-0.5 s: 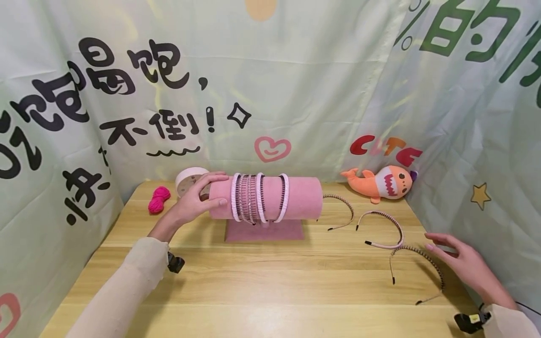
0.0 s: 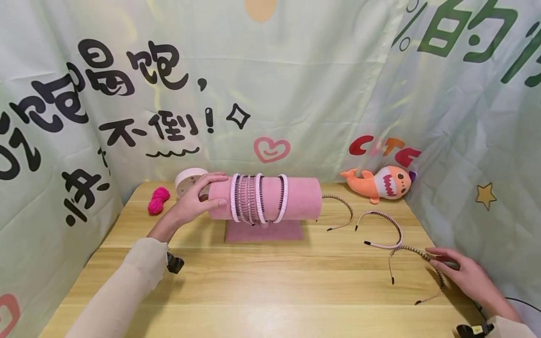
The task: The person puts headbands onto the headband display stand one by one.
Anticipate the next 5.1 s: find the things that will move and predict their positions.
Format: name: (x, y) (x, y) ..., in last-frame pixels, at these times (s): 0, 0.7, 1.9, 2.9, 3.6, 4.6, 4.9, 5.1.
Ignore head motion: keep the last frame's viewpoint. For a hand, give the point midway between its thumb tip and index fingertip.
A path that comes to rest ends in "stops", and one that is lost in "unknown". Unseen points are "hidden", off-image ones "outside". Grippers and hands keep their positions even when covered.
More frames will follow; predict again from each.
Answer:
brown toothed headband: (418, 271) (416, 272) (420, 276) (417, 280) (413, 278) (403, 273) (398, 266) (395, 263)

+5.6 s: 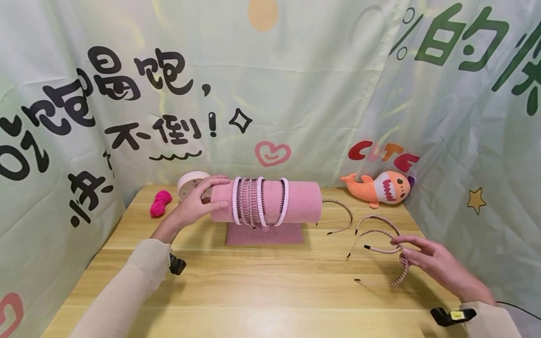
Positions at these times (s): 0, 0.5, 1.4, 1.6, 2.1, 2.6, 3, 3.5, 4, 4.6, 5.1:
brown toothed headband: (381, 257) (364, 235) (341, 208) (337, 206) (326, 201) (317, 200) (315, 201) (315, 201) (313, 201) (303, 201) (294, 201)
right hand: (404, 247) (385, 225) (359, 197) (354, 193) (339, 190) (326, 189) (322, 190) (324, 193) (321, 196) (310, 195) (301, 195)

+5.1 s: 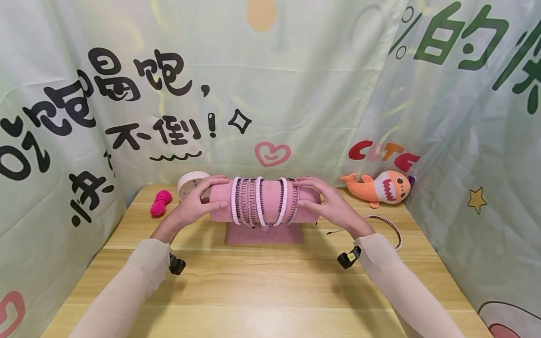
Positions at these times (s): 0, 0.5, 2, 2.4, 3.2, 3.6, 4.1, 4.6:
right hand: (300, 195) (297, 193) (325, 191) (349, 196) (392, 212) (398, 216) (401, 223) (399, 229)

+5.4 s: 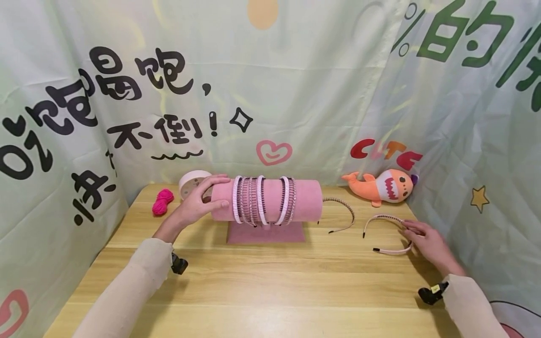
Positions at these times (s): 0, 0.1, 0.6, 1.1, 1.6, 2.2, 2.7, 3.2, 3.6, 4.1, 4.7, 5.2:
pale pink headband with black teeth: (389, 235) (389, 235) (390, 239) (390, 241) (390, 243) (383, 235) (379, 229) (366, 216) (353, 209) (339, 204) (326, 201) (321, 200)
right hand: (409, 227) (411, 228) (413, 231) (414, 234) (412, 234) (408, 224) (397, 216) (382, 206) (369, 198) (352, 191) (334, 188) (325, 187)

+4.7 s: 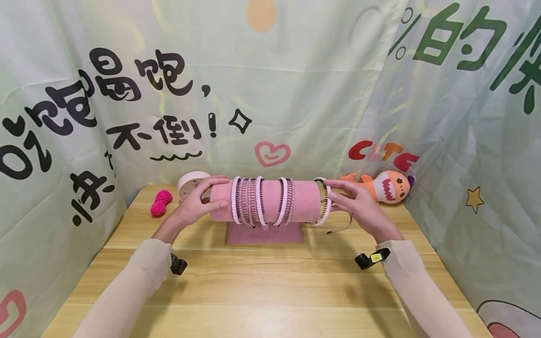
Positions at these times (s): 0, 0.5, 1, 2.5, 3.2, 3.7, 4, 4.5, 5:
pale pink headband with black teeth: (325, 202) (319, 201) (317, 201) (298, 202) stops
right hand: (332, 188) (323, 188) (325, 187) (303, 192) (328, 185) (347, 189) (354, 196) (357, 206) (352, 212)

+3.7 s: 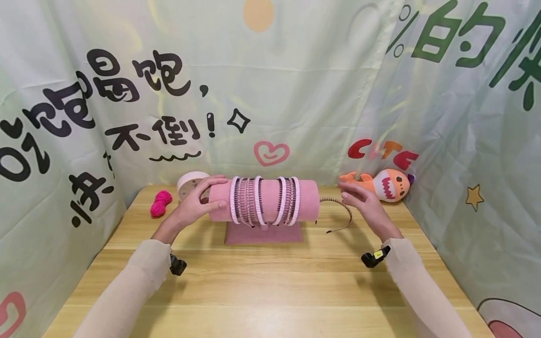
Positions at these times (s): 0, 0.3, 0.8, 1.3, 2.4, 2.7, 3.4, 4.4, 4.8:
tan toothed headband: (335, 215) (335, 215) (335, 215) (334, 215) (338, 218) (341, 221) (352, 230) (359, 241) (361, 242)
right hand: (346, 188) (353, 195) (357, 205) (352, 211) (355, 214) (359, 213) (371, 217) (379, 230) (380, 235)

